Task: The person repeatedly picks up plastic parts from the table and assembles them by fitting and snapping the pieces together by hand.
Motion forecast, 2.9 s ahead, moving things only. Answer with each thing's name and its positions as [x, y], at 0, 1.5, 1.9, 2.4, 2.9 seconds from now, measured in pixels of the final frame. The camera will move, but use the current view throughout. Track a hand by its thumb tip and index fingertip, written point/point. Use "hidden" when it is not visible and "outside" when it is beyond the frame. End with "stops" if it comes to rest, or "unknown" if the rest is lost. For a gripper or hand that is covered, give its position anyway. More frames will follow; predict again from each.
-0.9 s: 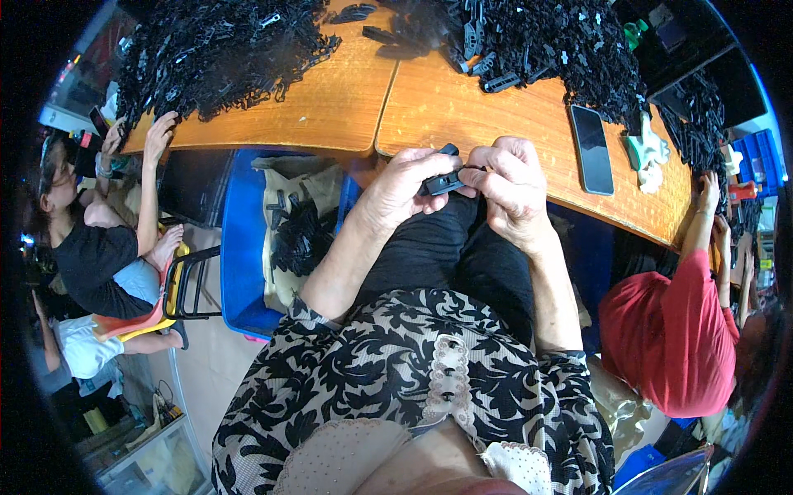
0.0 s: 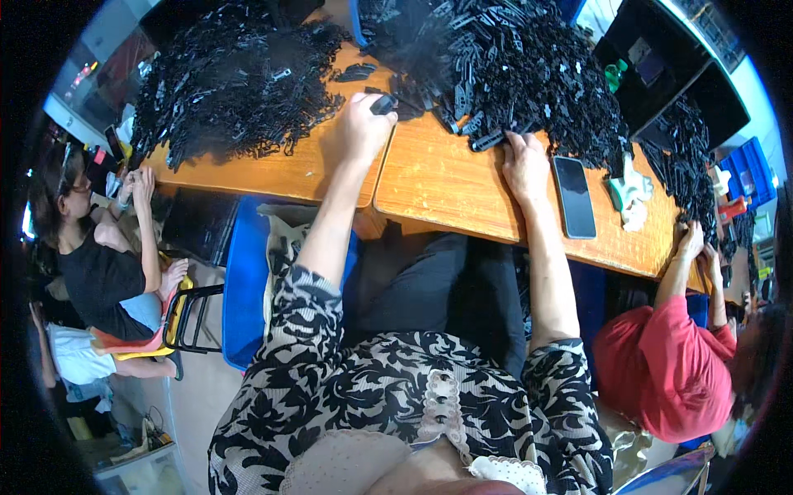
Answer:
black plastic clip: [384, 105] [424, 213] [421, 208] [418, 214] [389, 240]
black plastic clip: hidden [454, 205] [435, 236] [433, 241] [416, 248]
left hand: [402, 121]/[395, 102] [442, 207]/[450, 193] [435, 210]/[445, 214] [437, 221]/[444, 224] [409, 259]/[410, 254]
right hand: [504, 145]/[509, 135] [474, 219]/[479, 212] [461, 230]/[457, 226] [463, 243]/[457, 232] [441, 234]/[439, 221]

